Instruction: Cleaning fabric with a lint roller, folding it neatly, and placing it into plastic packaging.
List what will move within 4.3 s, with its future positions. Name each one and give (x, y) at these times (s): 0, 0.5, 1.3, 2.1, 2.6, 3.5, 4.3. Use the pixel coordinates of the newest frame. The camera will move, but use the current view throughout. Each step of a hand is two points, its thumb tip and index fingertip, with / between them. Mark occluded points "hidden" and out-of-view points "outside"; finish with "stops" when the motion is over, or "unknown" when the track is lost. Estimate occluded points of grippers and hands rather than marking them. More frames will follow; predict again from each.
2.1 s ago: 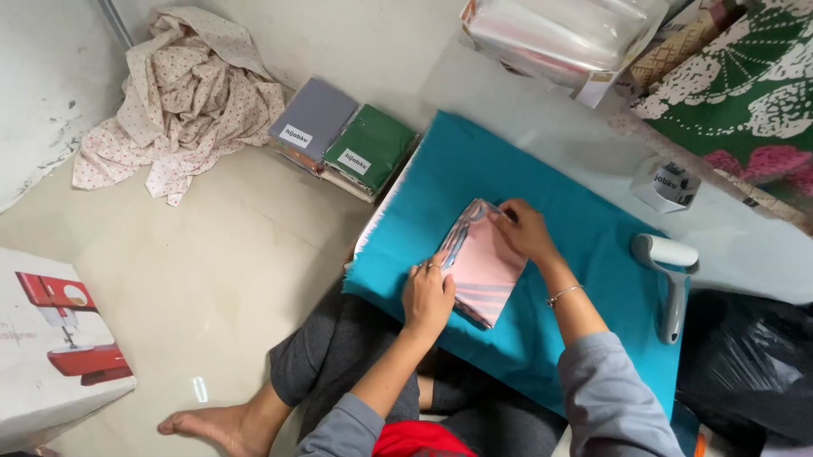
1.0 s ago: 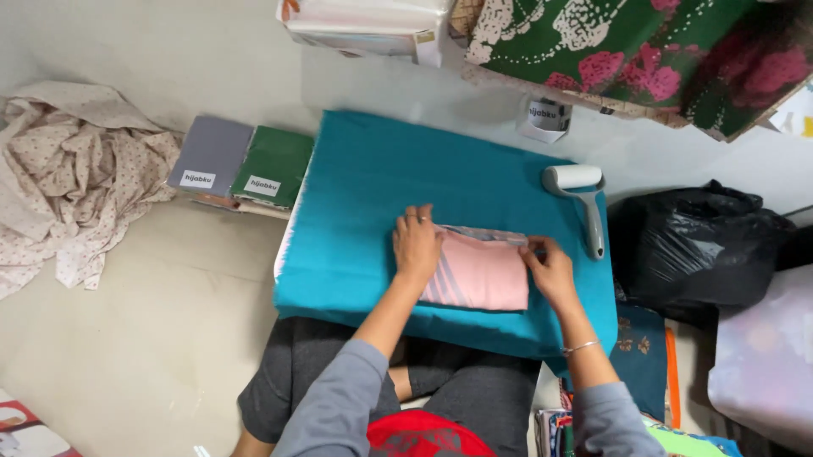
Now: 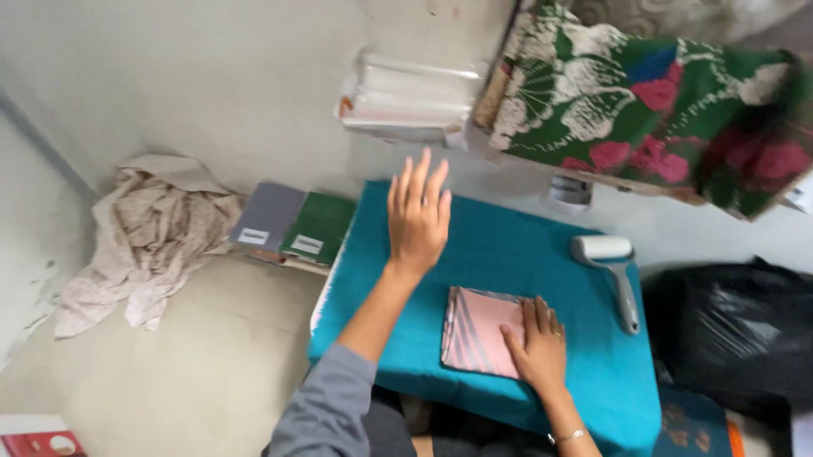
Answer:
clear plastic bag: hidden (414, 95) (405, 54) outside (439, 261) (396, 273) (400, 239)
left hand: (449, 195)/(445, 164) (406, 114)/(407, 110) (389, 2)/(392, 33) outside (402, 253)/(372, 271) (348, 254)/(332, 250) (287, 236)/(304, 199)
right hand: (502, 329)/(527, 301) (502, 333)/(527, 303) (500, 335)/(523, 304) (506, 334)/(528, 303) (476, 292)/(525, 216) (473, 280)/(473, 273) (475, 282)/(474, 276)

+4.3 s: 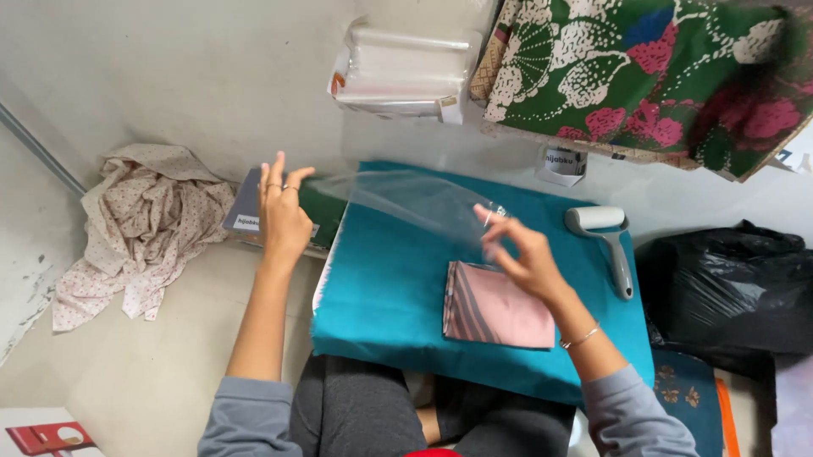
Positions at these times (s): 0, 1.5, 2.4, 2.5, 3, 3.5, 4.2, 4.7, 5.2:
pink scarf with grey stripes: (498, 306) (512, 311) (539, 311) (541, 313) (537, 312) (546, 326) (540, 327) (539, 317) (540, 313)
clear plastic bag: (409, 207) (391, 275) (389, 269) (389, 269) (389, 269) (389, 269) (389, 269) (393, 265) (398, 268)
left hand: (294, 208)/(310, 170) (419, 284)/(396, 243) (517, 290)/(506, 268) (515, 285)/(506, 266) (510, 304)/(525, 244) (526, 287)/(527, 292) (487, 302)/(506, 285) (427, 315)/(420, 312) (421, 310)/(431, 303)
right hand: (486, 248)/(484, 241) (544, 294)/(542, 283) (576, 326)/(584, 294) (579, 328)/(588, 295) (563, 310)/(556, 290) (582, 333)/(576, 315) (550, 330)/(550, 332) (532, 337)/(530, 329) (538, 337)/(539, 327)

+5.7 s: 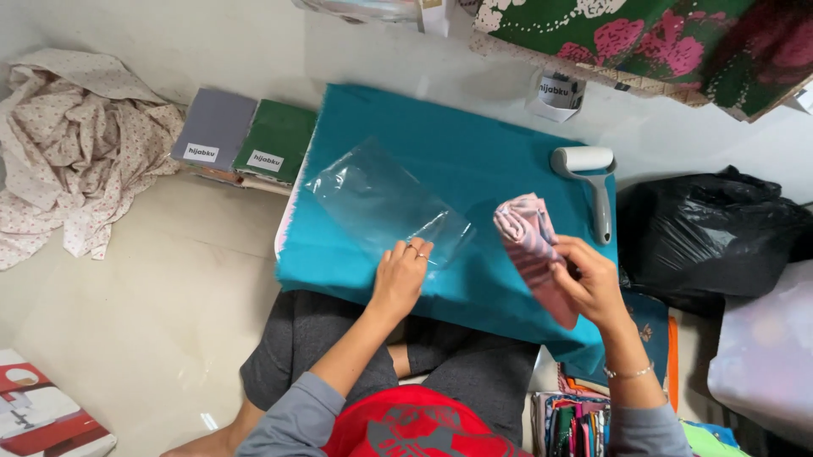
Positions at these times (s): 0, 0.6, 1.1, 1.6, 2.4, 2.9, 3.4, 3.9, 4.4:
pink scarf with grey stripes: (537, 258) (501, 290) (486, 299) (475, 287) (464, 265) stops
clear plastic bag: (389, 207) (412, 211) (413, 216) (416, 216) (413, 201) (427, 227) (428, 224) (420, 213) (421, 221)
left hand: (417, 265)/(430, 246) (440, 279)/(456, 240) (453, 265)/(469, 245) (466, 256)/(479, 237) (445, 258)/(462, 232) (440, 266)/(460, 237) (446, 294)/(463, 252) (465, 238)/(469, 234) (411, 290)/(407, 281)
right hand: (552, 266)/(546, 258) (503, 290)/(500, 276) (487, 294)/(479, 280) (486, 267)/(476, 261) (473, 258)/(467, 247) (453, 276)/(448, 257) (434, 266)/(419, 235) (488, 286)/(498, 270) (498, 276)/(495, 257)

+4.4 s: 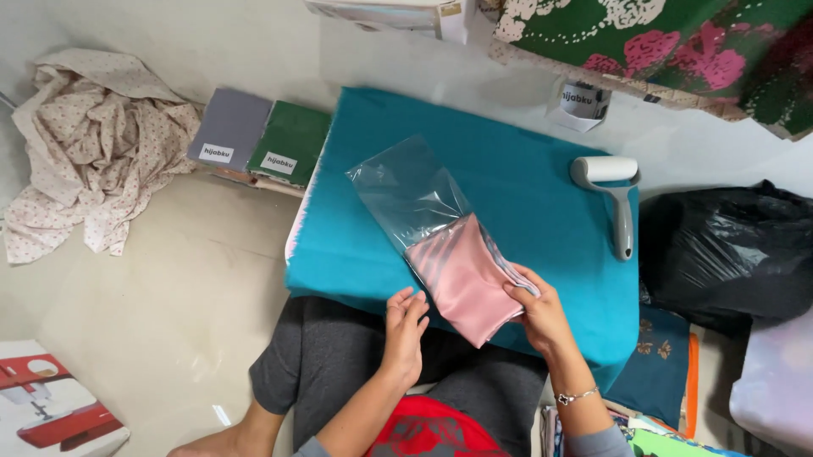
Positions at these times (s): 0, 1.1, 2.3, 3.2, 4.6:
pink scarf with grey stripes: (470, 278) (468, 330) (442, 278) (415, 251) (400, 214)
clear plastic bag: (431, 228) (420, 277) (421, 255) (395, 236) (405, 221)
left hand: (419, 298)/(414, 288) (391, 306)/(430, 297) (438, 305)/(446, 302) (470, 271)/(462, 262) (474, 243)/(472, 244)
right hand: (508, 287)/(506, 267) (520, 371)/(510, 365) (488, 302)/(482, 286) (471, 268)/(465, 261) (442, 237)/(443, 227)

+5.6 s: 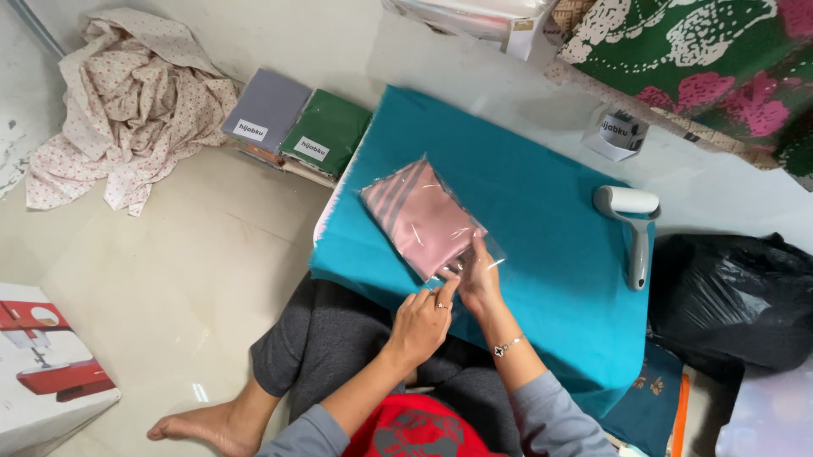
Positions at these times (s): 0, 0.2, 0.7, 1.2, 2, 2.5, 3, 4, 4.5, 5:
pink scarf with grey stripes: (422, 218) (423, 216) (424, 221) (424, 221) (439, 222) (374, 242) (422, 268) (430, 262) stops
clear plastic bag: (429, 226) (431, 233) (439, 239) (439, 239) (448, 242) (373, 233) (439, 279) (444, 271) stops
white hijabku label: hidden hidden hidden hidden hidden hidden hidden hidden (546, 267) (510, 304)
left hand: (449, 301)/(455, 276) (457, 286)/(461, 265) (437, 224)/(436, 197) (427, 206)/(428, 174) (458, 315)/(476, 287) (319, 166)/(348, 176) (516, 275)/(513, 267) (513, 322)/(519, 316) (510, 324)/(509, 307) (512, 320)/(513, 295)
right hand: (477, 232)/(463, 231) (483, 233)/(472, 233) (549, 265)/(526, 263) (417, 244)/(436, 206) (491, 248)/(488, 226) (655, 150)/(657, 136) (627, 131)/(625, 114) (627, 123)/(641, 106) (537, 278)/(547, 274) (525, 319)/(511, 304)

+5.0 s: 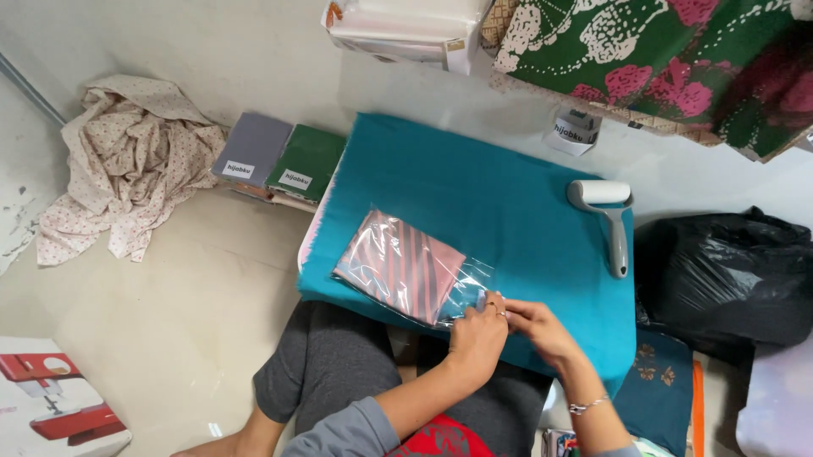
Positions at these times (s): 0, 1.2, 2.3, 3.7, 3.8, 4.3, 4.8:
white hijabku label: (489, 303) (421, 272) (372, 240) stops
left hand: (489, 318)/(488, 293) (488, 331)/(488, 320) (492, 334)/(497, 294) (403, 255)/(391, 225) (403, 257)/(391, 227) (422, 285)/(401, 239) (437, 297)/(443, 279)
right hand: (504, 316)/(491, 303) (444, 308)/(437, 280) (394, 276)/(381, 250) (401, 282)/(397, 267) (400, 280)/(393, 265) (467, 315)/(455, 292) (501, 297)/(499, 241)

